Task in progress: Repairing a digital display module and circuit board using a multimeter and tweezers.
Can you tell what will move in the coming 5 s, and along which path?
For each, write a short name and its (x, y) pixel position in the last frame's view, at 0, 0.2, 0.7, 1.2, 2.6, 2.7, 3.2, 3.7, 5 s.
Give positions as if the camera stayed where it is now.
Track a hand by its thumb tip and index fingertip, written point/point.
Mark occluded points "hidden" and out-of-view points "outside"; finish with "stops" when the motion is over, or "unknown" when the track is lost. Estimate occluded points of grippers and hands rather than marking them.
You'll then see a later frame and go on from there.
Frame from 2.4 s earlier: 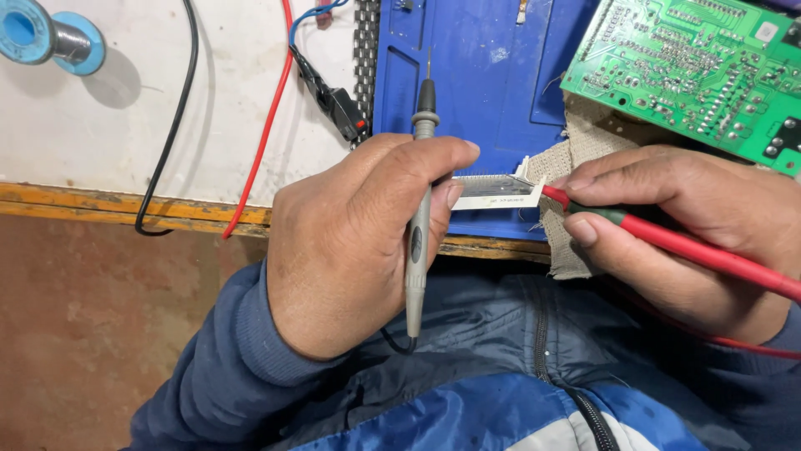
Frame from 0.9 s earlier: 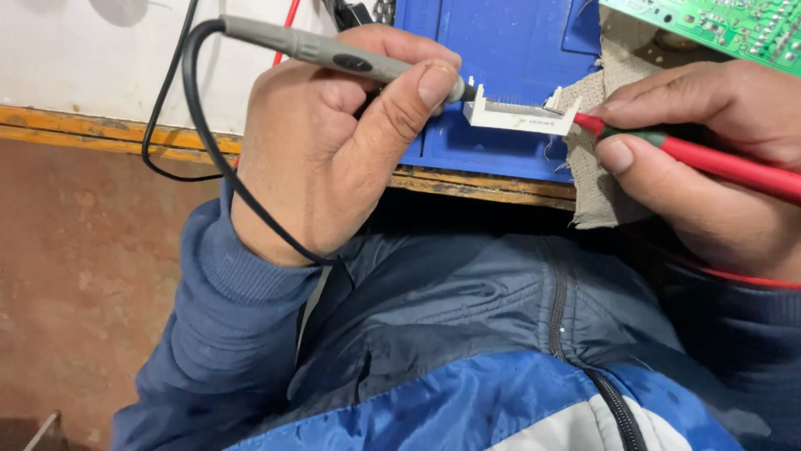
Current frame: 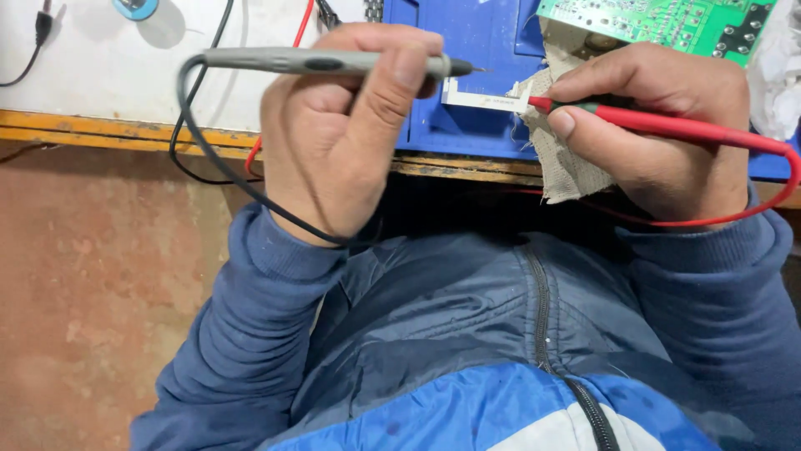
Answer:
gray multimeter probe: (338, 63) (415, 79) (397, 72) (363, 66) (399, 204) (407, 199) (421, 191) (418, 175) (323, 117)
red multimeter probe: (645, 121) (643, 121) (645, 116) (653, 119) (650, 180) (645, 183) (647, 179) (626, 177) (578, 192)
white seven-segment display module: (486, 98) (486, 98) (486, 98) (486, 98) (493, 108) (495, 106) (498, 101) (503, 99) (486, 130)
left hand: (414, 51)/(438, 58) (476, 79)/(483, 86) (462, 72)/(468, 82) (433, 61)/(441, 66) (444, 194)/(449, 137) (449, 186)/(454, 130) (462, 167)/(464, 112) (467, 145)/(461, 77) (395, 103)/(422, 116)
right hand: (548, 115)/(549, 92) (544, 114)/(546, 93) (548, 109)/(550, 87) (555, 106)/(562, 85) (549, 164)/(552, 140) (547, 168)/(553, 142) (575, 169)/(575, 118) (550, 154)/(555, 117) (520, 165)/(528, 153)

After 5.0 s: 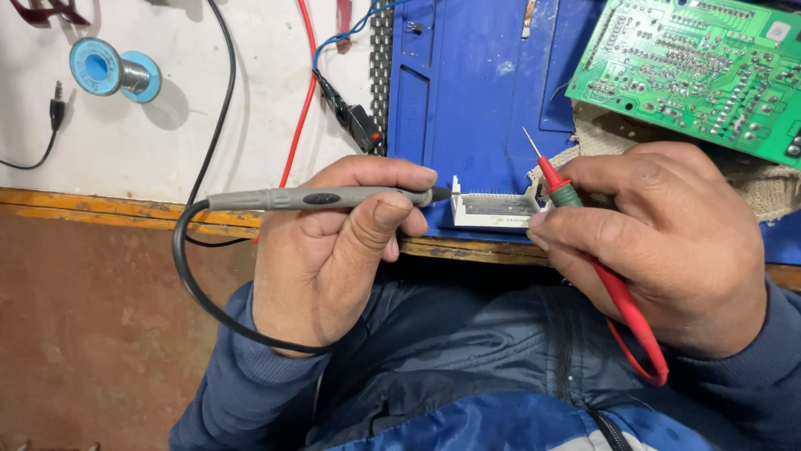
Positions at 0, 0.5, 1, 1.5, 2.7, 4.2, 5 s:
gray multimeter probe: (328, 198) (347, 221) (356, 235) (357, 231) (368, 151) (369, 145) (357, 164)
red multimeter probe: (597, 263) (599, 266) (643, 261) (644, 233) (630, 139) (639, 130) (703, 178)
white seven-segment display module: (496, 210) (497, 215) (502, 229) stops
left hand: (397, 194)/(430, 184) (414, 211)/(436, 196) (427, 225)/(442, 202) (424, 228)/(445, 209) (437, 167)/(446, 169) (437, 162)/(446, 159) (433, 178)/(443, 170)
right hand: (536, 227)/(543, 217) (536, 232)/(546, 218) (579, 244)/(591, 183) (555, 243)/(548, 197) (552, 150)/(543, 140) (582, 126)/(563, 139) (628, 164)/(603, 127)

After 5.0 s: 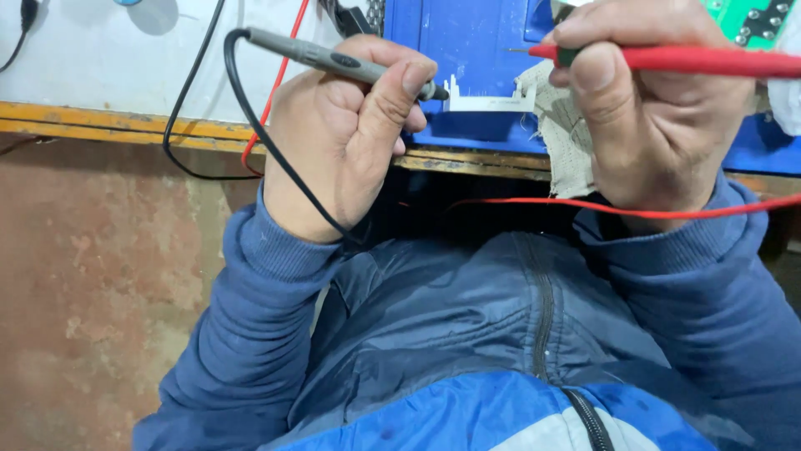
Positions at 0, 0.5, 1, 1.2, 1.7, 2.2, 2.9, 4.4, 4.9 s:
gray multimeter probe: (348, 63) (337, 107) (326, 130) (336, 142) (327, 145) (419, 300) outside hidden hidden
red multimeter probe: (657, 59) (591, 144) (592, 150) (579, 156) (604, 137) (472, 257) outside hidden hidden
white seven-segment display module: (491, 101) (478, 102) (489, 96) (491, 93) (557, 192) (557, 192) (557, 192) (716, 69) (769, 72)
left hand: (421, 62)/(428, 83) (406, 89)/(427, 98) (394, 103)/(409, 91) (395, 116)/(405, 91) (373, 122)/(380, 85) (455, 301)/(455, 230) outside (781, 102)/outside outside
right hand: (593, 48)/(571, 33) (507, 127)/(521, 86) (519, 141)/(538, 102) (518, 144)/(541, 106) (543, 117)/(577, 63) (555, 270)/(572, 225) (589, 193)/(626, 107) outside outside

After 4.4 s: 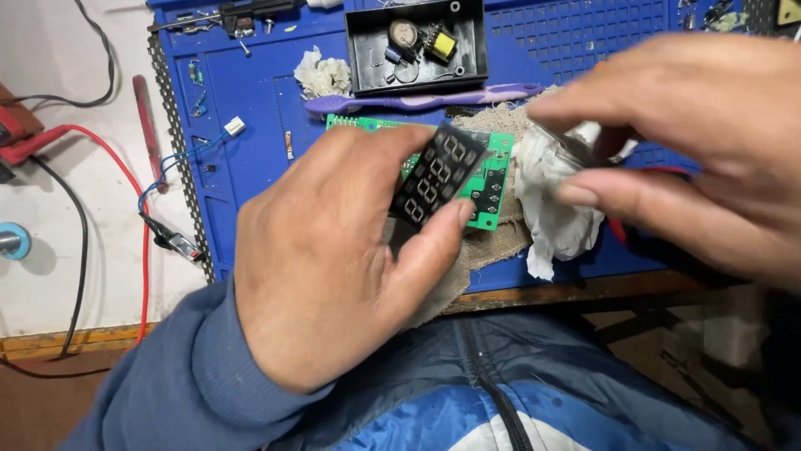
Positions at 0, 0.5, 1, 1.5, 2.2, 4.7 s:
white seven-segment display module: (437, 177) (483, 166) (528, 120) (461, 136) (367, 158) (363, 153)
green circuit board: (432, 169) (432, 169) (432, 169) (432, 169) (449, 164) (460, 160)
left hand: (459, 206)/(427, 132) (518, 220)/(476, 89) (472, 181)/(442, 51) (496, 204)/(455, 92) (393, 169)/(347, 89) (388, 170)/(399, 160)
right hand: (587, 195)/(561, 112) (527, 148)/(471, 93) (570, 117)/(535, 55) unknown

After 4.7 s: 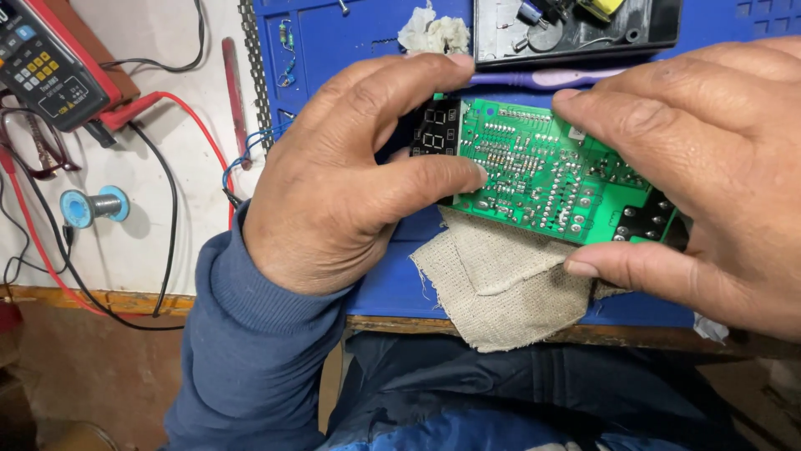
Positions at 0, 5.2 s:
white seven-segment display module: (438, 140) (441, 173)
left hand: (463, 167)/(478, 158) (453, 221)/(459, 115)

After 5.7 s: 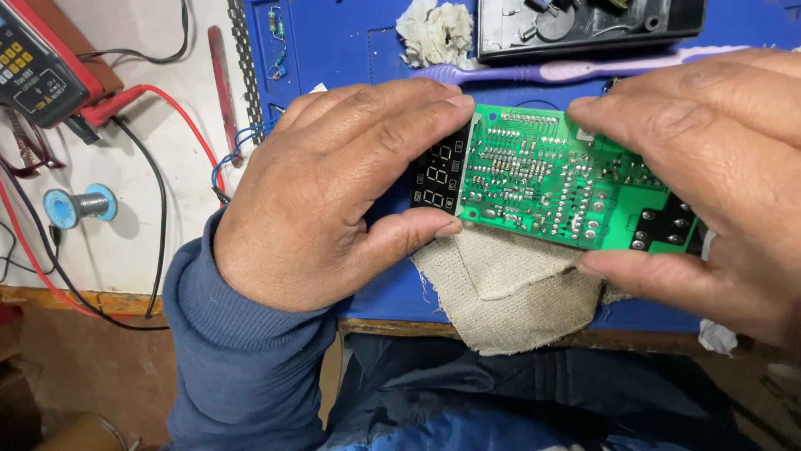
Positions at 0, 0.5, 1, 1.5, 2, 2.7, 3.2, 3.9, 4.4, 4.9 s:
white seven-segment display module: (442, 169) (439, 172) (423, 196) (439, 202) (468, 189) (475, 194) (557, 248) (533, 269) (550, 265) (525, 294)
green circuit board: hidden hidden (520, 204) (509, 221) (520, 197) (540, 203) (560, 205) (538, 217) (547, 212) (539, 252)
left hand: (460, 227)/(464, 108) (476, 241)/(474, 99) (447, 235)/(428, 177) (455, 229)/(425, 170) (482, 214)/(446, 179) (464, 225)/(460, 165) (482, 285)/(462, 201) (452, 274)/(440, 220) (470, 272)/(447, 211) (379, 324)/(432, 222)

